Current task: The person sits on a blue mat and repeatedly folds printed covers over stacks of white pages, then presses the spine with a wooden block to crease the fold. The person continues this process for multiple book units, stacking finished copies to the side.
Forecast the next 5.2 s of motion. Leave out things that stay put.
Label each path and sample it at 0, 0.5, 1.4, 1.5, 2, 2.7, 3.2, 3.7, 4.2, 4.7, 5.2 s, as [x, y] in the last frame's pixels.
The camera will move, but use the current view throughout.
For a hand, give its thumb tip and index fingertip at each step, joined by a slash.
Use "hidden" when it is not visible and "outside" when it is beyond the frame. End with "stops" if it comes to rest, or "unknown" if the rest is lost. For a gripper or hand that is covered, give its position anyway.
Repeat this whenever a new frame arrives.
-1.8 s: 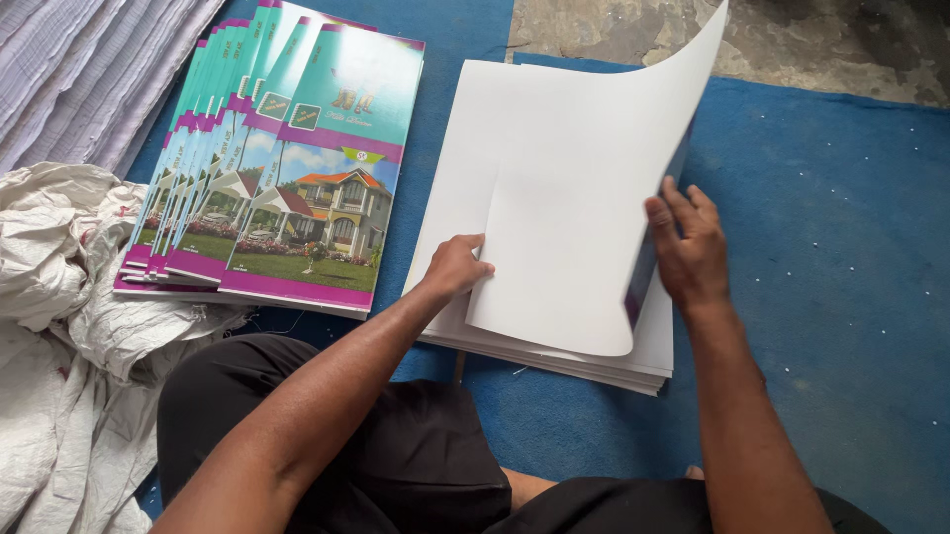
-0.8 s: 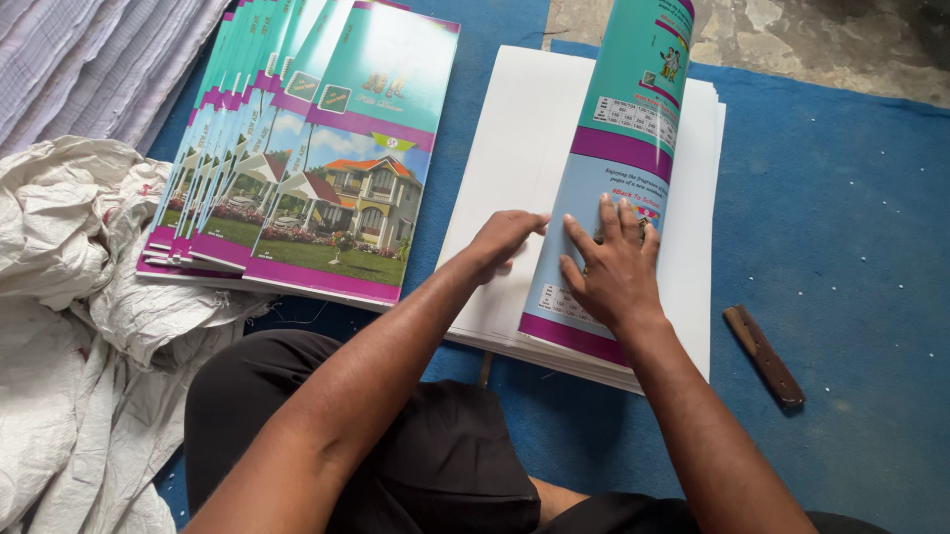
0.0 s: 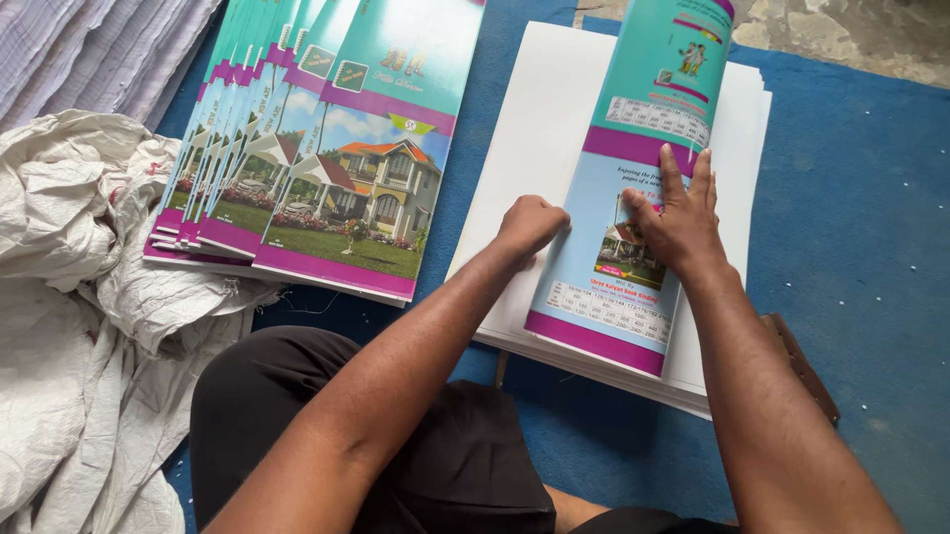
teal and purple printed book cover: [638, 163] [635, 169] [635, 174] [634, 175] stops
dark brown wooden block: [802, 369] [802, 369] [802, 369] [802, 369] [802, 369] [802, 369] [802, 369] [802, 369] [802, 369] [802, 369] [807, 335]
left hand: [564, 227]/[557, 229] [549, 232]/[536, 211] [545, 226]/[549, 214] [544, 226]/[546, 214] [546, 227]/[546, 215] [586, 261]/[580, 234] [608, 237]/[620, 207] [600, 246]/[617, 196] [612, 272]/[615, 200] stops
right hand: [624, 194]/[664, 148] [611, 206]/[650, 163] [607, 211]/[645, 169] [607, 210]/[645, 169] [606, 212]/[646, 169] [624, 207]/[643, 170] [626, 209]/[654, 175] [624, 209]/[651, 174] [719, 235]/[723, 217] [799, 364]/[811, 340] [784, 338]/[790, 327]

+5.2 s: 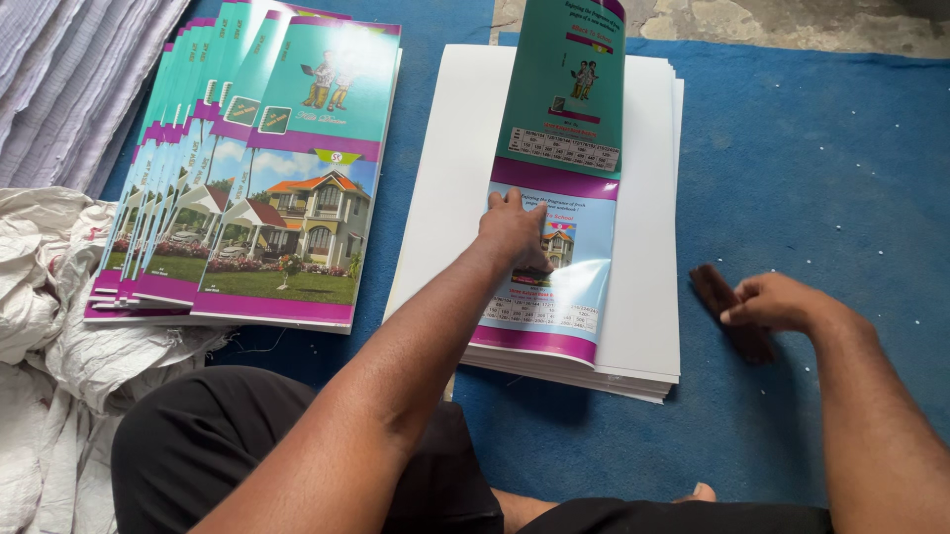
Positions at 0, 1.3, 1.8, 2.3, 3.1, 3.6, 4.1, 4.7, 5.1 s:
dark brown wooden block: [732, 313] [606, 181] [603, 133] [608, 98] [619, 66] [612, 78] [610, 120] [613, 184] [609, 224]
left hand: [549, 278]/[541, 206] [550, 274]/[545, 189] [544, 270]/[542, 185] [537, 270]/[541, 182] [517, 273]/[534, 189] [535, 274]/[538, 187] [545, 267]/[541, 186] [555, 258]/[537, 193] [557, 258]/[539, 193]
right hand: [725, 318]/[734, 305] [620, 198]/[607, 174] [623, 156]/[612, 130] [624, 122]/[622, 93] [629, 91]/[638, 65] [622, 101]/[625, 73] [617, 140]/[614, 114] [622, 194]/[611, 168] [621, 232]/[607, 209]

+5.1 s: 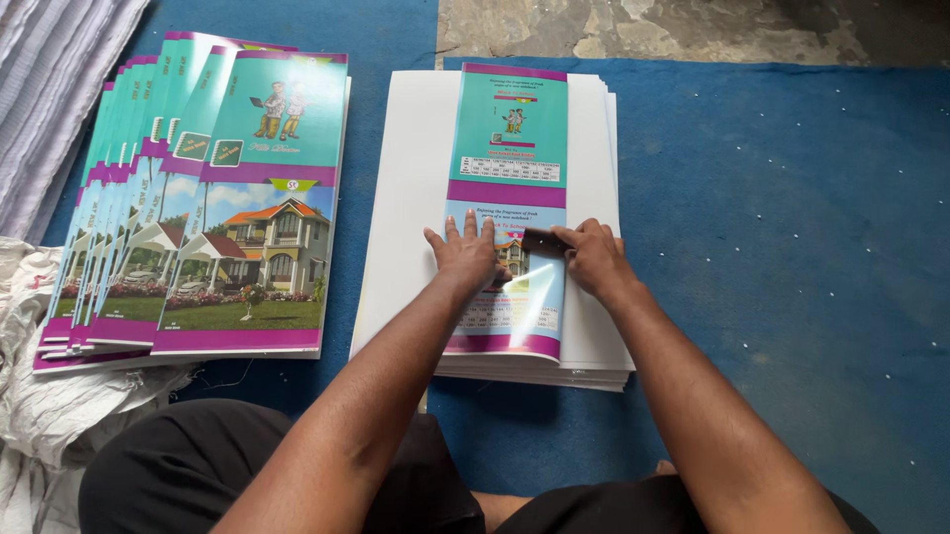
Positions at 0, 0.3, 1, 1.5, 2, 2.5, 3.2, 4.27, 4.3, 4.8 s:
teal and purple printed book cover: [506, 199] [508, 201] [507, 202] [509, 200] [499, 201] [491, 205] [470, 181] [264, 170] [262, 170] [262, 181]
dark brown wooden block: [555, 245] [552, 271] [554, 339] [564, 365] [663, 312] [673, 333] [688, 362] stops
left hand: [511, 279]/[490, 217] [510, 280]/[490, 219] [510, 274]/[490, 217] [508, 272]/[487, 226] [547, 292]/[506, 250] [539, 303]/[504, 248] [479, 238]/[474, 221] [183, 203]/[192, 166] [177, 207]/[188, 167] [209, 263]/[192, 220]
right hand: [568, 251]/[554, 230] [567, 273]/[551, 255] [571, 332]/[545, 323] [585, 355]/[558, 349] [653, 309]/[659, 290] [631, 294]/[652, 277] [596, 309]/[617, 300] [603, 305]/[620, 297] [602, 305]/[620, 297] [587, 304]/[619, 300]

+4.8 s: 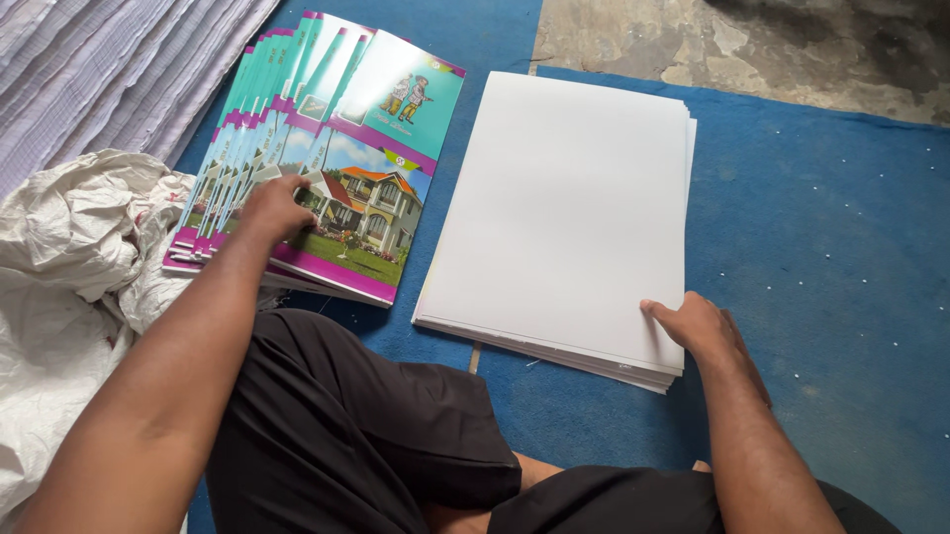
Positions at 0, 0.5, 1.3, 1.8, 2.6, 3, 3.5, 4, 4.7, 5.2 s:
teal and purple printed book cover: [570, 215] [570, 215] [581, 204] [610, 212] [617, 216] [614, 207] [601, 185] [591, 184] [592, 193] [587, 196]
left hand: [315, 221]/[306, 183] [342, 210]/[326, 177] [460, 239]/[449, 229] [486, 262]/[477, 237] [517, 277]/[506, 255] [511, 271]/[519, 251] [546, 230]/[543, 246] [539, 232]/[535, 245] [530, 250]/[505, 232] [512, 243]/[510, 232]
right hand: [644, 307]/[673, 309] [641, 304]/[685, 300] [682, 281]/[699, 268] [727, 247]/[728, 238] [610, 240]/[629, 212] [584, 263]/[586, 225] [557, 270]/[555, 237] [593, 210]/[616, 178] [578, 224]/[608, 187] [573, 230]/[603, 192]

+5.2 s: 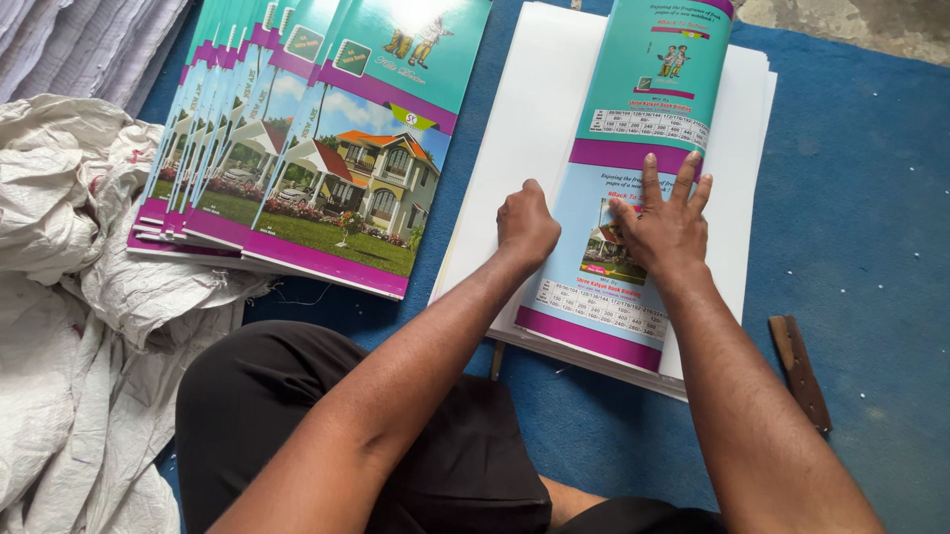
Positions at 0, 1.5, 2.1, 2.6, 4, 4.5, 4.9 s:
dark brown wooden block: [800, 374] [800, 374] [800, 374] [800, 374] [800, 374] [812, 288] [718, 213]
left hand: [538, 218]/[536, 204] [555, 227]/[562, 221] [596, 232]/[593, 182] [592, 229]/[591, 180] [589, 234]/[594, 185] [587, 236]/[594, 188] [588, 228]/[597, 184]
right hand: [611, 204]/[651, 157] [604, 209]/[641, 170] [628, 198]/[642, 167] [624, 203]/[643, 168] [790, 371]/[818, 350] [796, 294]/[794, 271] [719, 234]/[702, 202]

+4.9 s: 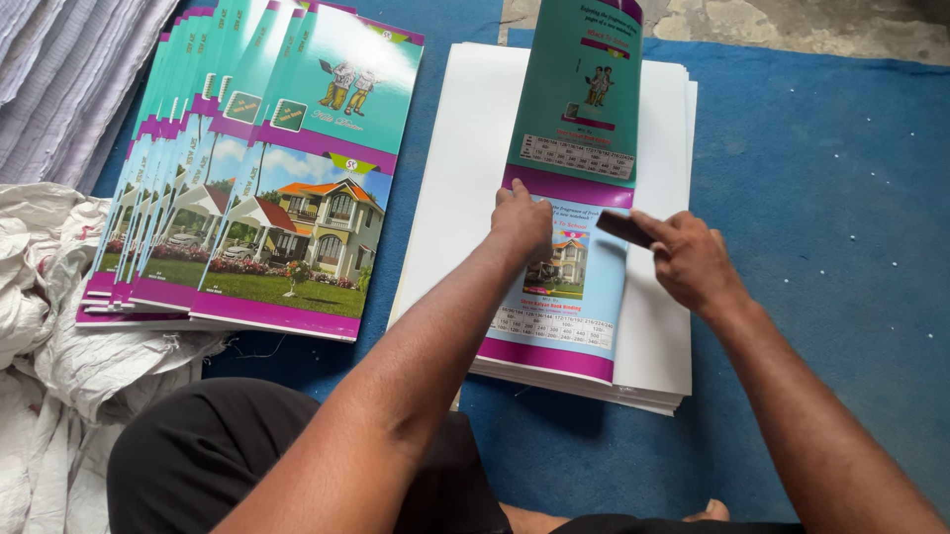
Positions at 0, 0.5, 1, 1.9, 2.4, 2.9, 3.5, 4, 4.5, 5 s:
dark brown wooden block: [638, 233] [616, 202] [614, 144] [627, 87] [642, 71] [631, 92] [620, 136] [618, 185] [610, 234] [605, 290]
left hand: [535, 253]/[540, 209] [539, 251]/[544, 199] [541, 235]/[540, 195] [531, 250]/[533, 194] [530, 260]/[534, 196] [531, 245]/[534, 197] [532, 228]/[538, 184] [534, 249]/[541, 185] stops
right hand: [656, 250]/[637, 220] [630, 220]/[617, 193] [626, 166]/[616, 140] [632, 107]/[640, 78] [646, 95]/[664, 69] [634, 114]/[641, 84] [627, 154]/[627, 125] [625, 198]/[619, 174] [620, 246]/[606, 222] [618, 298]/[599, 276]

